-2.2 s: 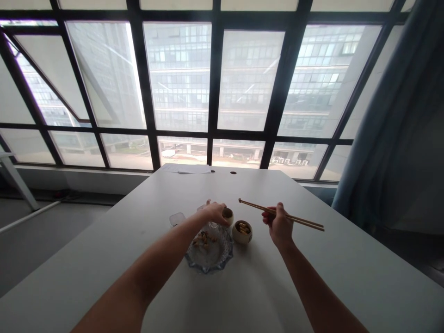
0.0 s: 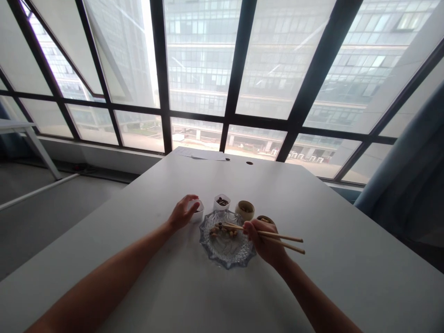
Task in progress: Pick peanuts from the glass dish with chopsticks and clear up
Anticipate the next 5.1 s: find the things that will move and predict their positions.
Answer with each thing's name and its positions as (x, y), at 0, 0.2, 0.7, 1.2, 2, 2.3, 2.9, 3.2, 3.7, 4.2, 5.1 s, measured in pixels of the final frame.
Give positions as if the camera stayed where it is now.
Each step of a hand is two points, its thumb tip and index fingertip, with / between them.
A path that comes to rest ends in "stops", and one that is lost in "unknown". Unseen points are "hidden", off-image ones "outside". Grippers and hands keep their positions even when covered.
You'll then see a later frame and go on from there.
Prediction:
pair of wooden chopsticks: (262, 235) (256, 238) (255, 239) (255, 236) (277, 219) (283, 220) (297, 217) (292, 216) (224, 217) (247, 227) (261, 213)
small dark bean: hidden hidden hidden hidden (226, 210) (228, 212) (247, 202) (241, 201) hidden hidden hidden
left hand: (199, 202)/(198, 199) (199, 203)/(198, 200) (198, 203)/(198, 199) (199, 203)/(199, 200) (199, 204)/(199, 200) (200, 205)/(199, 200) (199, 211)/(198, 193) (201, 212)/(198, 194) (204, 215)/(201, 196) stops
right hand: (246, 224)/(246, 238) (238, 229)/(240, 238) (239, 228)/(242, 243) (239, 225)/(244, 241) (269, 205)/(262, 216) (273, 205)/(265, 216) (290, 201)/(280, 210) (280, 199)/(270, 210) (206, 208)/(215, 220) (230, 220)/(236, 236) (256, 197)/(252, 210)

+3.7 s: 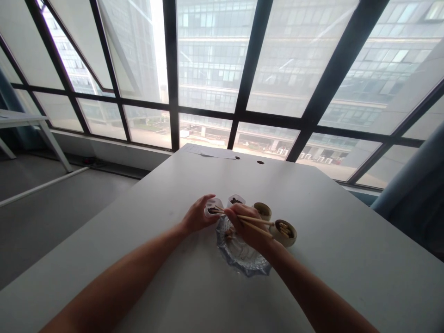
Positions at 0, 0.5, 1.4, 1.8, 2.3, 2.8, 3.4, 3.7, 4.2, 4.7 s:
pair of wooden chopsticks: (245, 221) (271, 233) (283, 218) (302, 248) (291, 242) (342, 218) (323, 218) (327, 218) (283, 228) (284, 229)
left hand: (218, 217)/(215, 196) (218, 217)/(215, 197) (218, 217)/(215, 198) (217, 216)/(214, 197) (214, 209)/(212, 193) (261, 216)/(254, 197) (267, 225)/(260, 205) (265, 222)/(260, 204) (220, 200)/(216, 195) (219, 206)/(215, 198)
right hand: (226, 210)/(234, 223) (252, 225)/(257, 241) (278, 201)/(271, 214) (278, 224)/(271, 232) (270, 230)/(283, 246) (330, 198)/(308, 210) (308, 203)/(299, 215) (312, 202)/(299, 214) (271, 217)/(272, 233) (268, 221)/(271, 237)

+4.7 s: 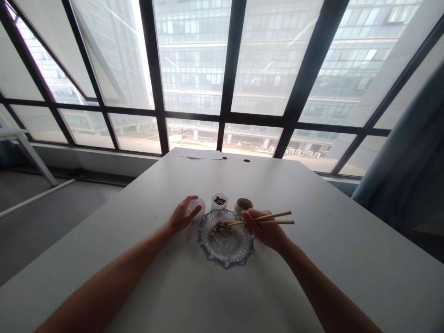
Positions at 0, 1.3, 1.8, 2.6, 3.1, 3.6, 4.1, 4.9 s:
pair of wooden chopsticks: (258, 220) (275, 207) (309, 200) (306, 202) (268, 216) (258, 223) (251, 229) (261, 223)
peanut: hidden (228, 208) (253, 197) hidden hidden hidden hidden hidden
left hand: (201, 205)/(198, 198) (204, 212)/(198, 196) (239, 205)/(234, 190) (268, 235)/(262, 218) (205, 194)/(204, 191) (199, 205)/(198, 198) stops
right hand: (243, 214)/(248, 229) (267, 192)/(262, 206) (296, 182)/(285, 198) (287, 191)/(290, 209) (252, 209)/(255, 223) (240, 215)/(242, 230) (229, 225)/(240, 238) (240, 214)/(242, 227)

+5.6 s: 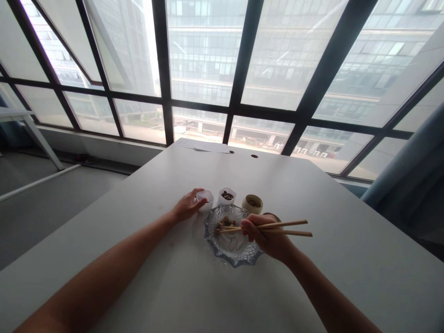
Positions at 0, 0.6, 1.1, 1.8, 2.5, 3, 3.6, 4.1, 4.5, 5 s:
pair of wooden chopsticks: (266, 228) (264, 224) (278, 209) (286, 212) (318, 201) (322, 203) (313, 205) (289, 214) (273, 220) (262, 226)
peanut: hidden (215, 229) (228, 206) (227, 210) (255, 188) (263, 194) hidden hidden hidden hidden
left hand: (207, 199)/(205, 191) (207, 199)/(205, 191) (208, 204)/(204, 191) (208, 208)/(204, 192) (245, 204)/(241, 187) (255, 214)/(251, 196) (256, 216)/(254, 198) (255, 212)/(251, 196) (209, 191)/(207, 187) (204, 197)/(202, 190)
right hand: (243, 222)/(246, 237) (246, 215)/(246, 229) (271, 195)/(265, 206) (272, 197)/(264, 210) (315, 184)/(297, 197) (317, 188)/(301, 199) (302, 191)/(291, 204) (272, 205)/(272, 223) (257, 209)/(255, 223) (245, 217)/(246, 231)

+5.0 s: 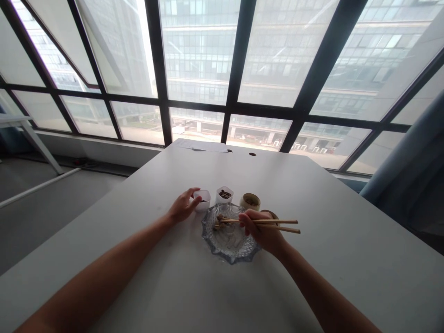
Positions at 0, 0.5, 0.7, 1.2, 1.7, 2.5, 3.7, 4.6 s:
pair of wooden chopsticks: (258, 223) (258, 223) (263, 222) (257, 224) (272, 209) (285, 284) (301, 252) (333, 242)
peanut: hidden hidden hidden hidden hidden hidden (244, 220) (269, 209)
left hand: (201, 197)/(200, 190) (200, 197)/(200, 190) (200, 198)/(200, 190) (200, 198)/(200, 191) (201, 199)/(200, 190) (204, 211)/(198, 204) (198, 208)/(192, 189) unknown
right hand: (241, 215)/(243, 229) (241, 215)/(243, 228) (244, 213)/(244, 227) (240, 217)/(242, 231) (265, 194)/(256, 206) (266, 272)/(258, 264) (295, 235)/(279, 237) (330, 221)/(305, 226)

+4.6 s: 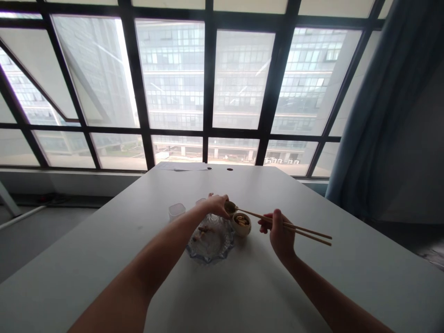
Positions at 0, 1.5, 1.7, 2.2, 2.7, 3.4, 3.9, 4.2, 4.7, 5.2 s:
pair of wooden chopsticks: (283, 225) (235, 226) (233, 232) (233, 238) (247, 213) (254, 206) (261, 212) (264, 209) (256, 206) (207, 216)
small dark bean: hidden hidden hidden (191, 238) (207, 210) (215, 200) (219, 205) (223, 203) (216, 199) hidden
right hand: (276, 208)/(265, 218) (220, 218)/(219, 230) (217, 226)/(216, 237) (216, 232)/(216, 244) (241, 200)/(237, 211) (251, 194)/(246, 205) (247, 200)/(242, 208) (251, 197)/(246, 206) (249, 192)/(244, 203) (187, 213)/(197, 221)

